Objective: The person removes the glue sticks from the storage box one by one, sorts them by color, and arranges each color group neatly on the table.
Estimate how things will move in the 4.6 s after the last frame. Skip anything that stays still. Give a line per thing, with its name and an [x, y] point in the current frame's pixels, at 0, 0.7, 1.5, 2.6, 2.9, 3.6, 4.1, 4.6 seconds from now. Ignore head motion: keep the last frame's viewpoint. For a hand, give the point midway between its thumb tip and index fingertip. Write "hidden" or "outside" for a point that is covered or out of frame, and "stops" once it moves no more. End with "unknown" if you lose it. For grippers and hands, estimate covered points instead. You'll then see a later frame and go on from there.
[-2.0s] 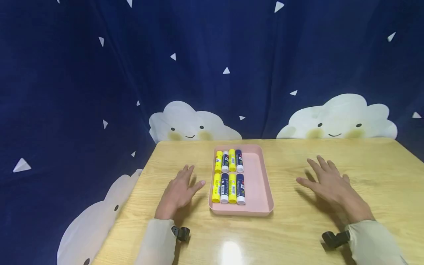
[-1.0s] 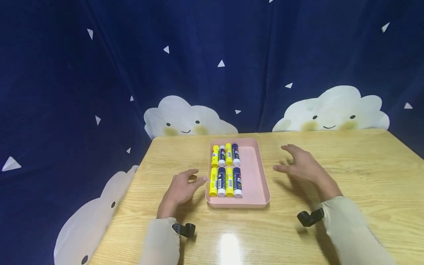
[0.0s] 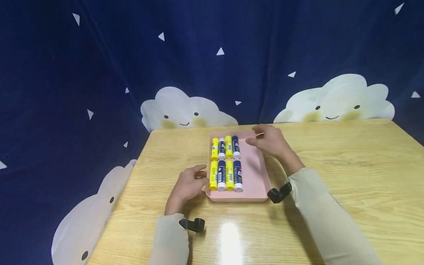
navy glue stick with blue cap: [236, 146] [236, 146] [236, 147] [240, 144] [244, 140] [262, 135] [276, 139] [280, 144]
right hand: [252, 135] [240, 136] [236, 147] [240, 145] [245, 141] [263, 136] [277, 141] [279, 146]

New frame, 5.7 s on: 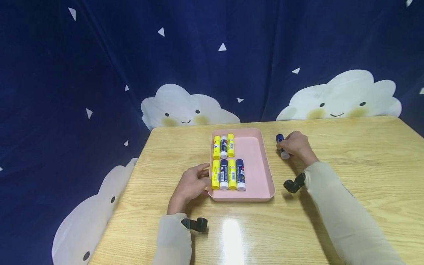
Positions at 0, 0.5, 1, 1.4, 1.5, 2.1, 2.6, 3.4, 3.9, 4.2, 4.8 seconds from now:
right hand: [283, 149] [282, 148] [284, 149] [287, 145] [287, 143] [274, 135] [256, 133] [239, 137] [234, 140] stops

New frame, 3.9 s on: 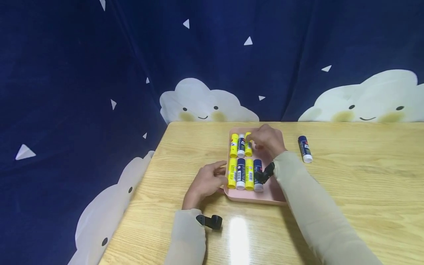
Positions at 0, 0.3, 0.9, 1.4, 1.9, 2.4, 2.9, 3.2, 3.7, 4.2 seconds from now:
yellow glue stick: [248, 144] [249, 145] [253, 145] [259, 143] [272, 142] [289, 147] [314, 159] [317, 167] [321, 175] [320, 181]
right hand: [253, 139] [252, 140] [252, 143] [260, 141] [271, 139] [288, 144] [309, 153] [313, 161] [316, 169] [315, 175]

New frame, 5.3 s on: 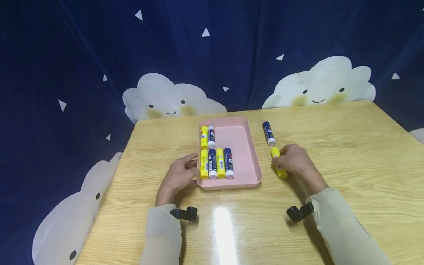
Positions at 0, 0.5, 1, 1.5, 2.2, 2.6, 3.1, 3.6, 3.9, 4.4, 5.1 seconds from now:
navy glue stick with white cap: [211, 136] [211, 136] [211, 136] [211, 136] [211, 136] [211, 136] [211, 136] [212, 138] [212, 138] [217, 139] [221, 134]
right hand: [278, 158] [279, 147] [271, 133] [256, 124] [232, 124] [221, 125] [215, 130] [214, 133] [213, 135] [214, 137] [219, 133]

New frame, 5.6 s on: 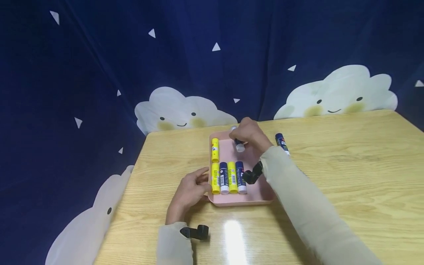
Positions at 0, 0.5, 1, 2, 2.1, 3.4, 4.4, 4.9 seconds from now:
navy glue stick with white cap: [237, 139] [250, 136] [267, 135] [289, 138] [291, 138] [296, 145] stops
right hand: [236, 138] [249, 136] [264, 134] [287, 137] [288, 137] [295, 144] [295, 142] [293, 135]

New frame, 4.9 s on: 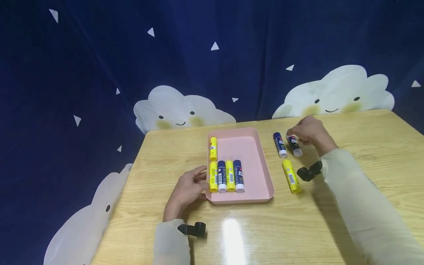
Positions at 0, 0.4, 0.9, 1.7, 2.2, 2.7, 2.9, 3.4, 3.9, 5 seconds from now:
yellow glue stick: [213, 149] [213, 149] [213, 149] [213, 149] [213, 149] [213, 149] [213, 150] [215, 151] [220, 150] [235, 144]
right hand: [291, 134] [278, 130] [255, 128] [229, 135] [221, 141] [216, 146] [214, 147] [215, 148] [218, 149] [235, 143]

